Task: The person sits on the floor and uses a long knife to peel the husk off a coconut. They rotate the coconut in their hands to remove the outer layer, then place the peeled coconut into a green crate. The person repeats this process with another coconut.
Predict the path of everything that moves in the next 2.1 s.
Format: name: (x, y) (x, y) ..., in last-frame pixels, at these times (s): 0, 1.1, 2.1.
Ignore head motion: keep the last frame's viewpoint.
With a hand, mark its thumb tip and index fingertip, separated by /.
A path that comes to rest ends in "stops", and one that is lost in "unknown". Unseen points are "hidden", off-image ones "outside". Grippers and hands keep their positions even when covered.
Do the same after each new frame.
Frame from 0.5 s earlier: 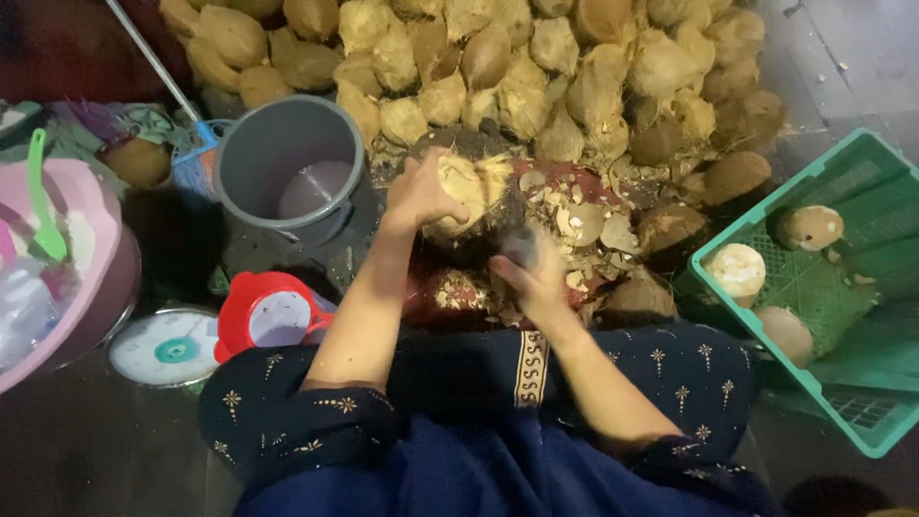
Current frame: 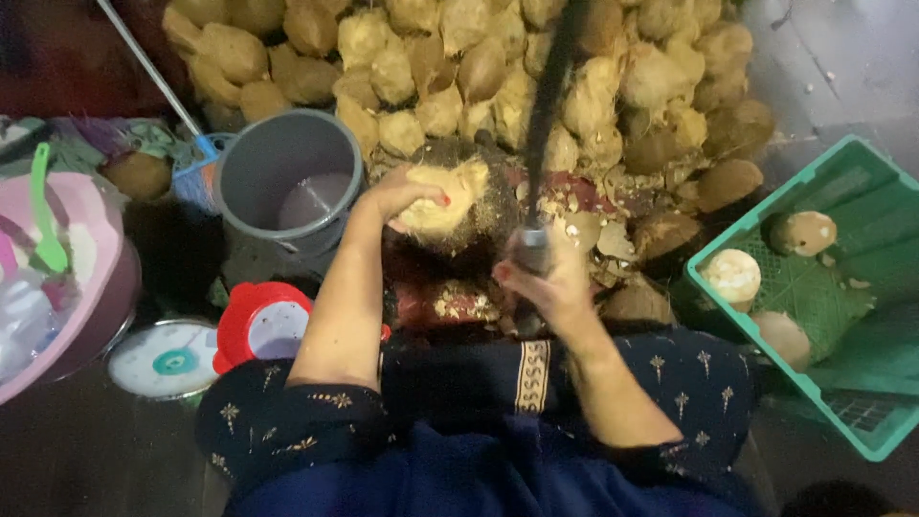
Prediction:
pale fibrous coconut: (437, 200) (443, 202) (411, 215)
long knife with gray handle: (540, 151) (474, 231) (462, 251)
left hand: (447, 202)/(425, 178) (453, 242)/(424, 169) (443, 244)/(380, 177)
right hand: (494, 268)/(508, 252) (468, 291)/(476, 283) (462, 296)/(466, 296)

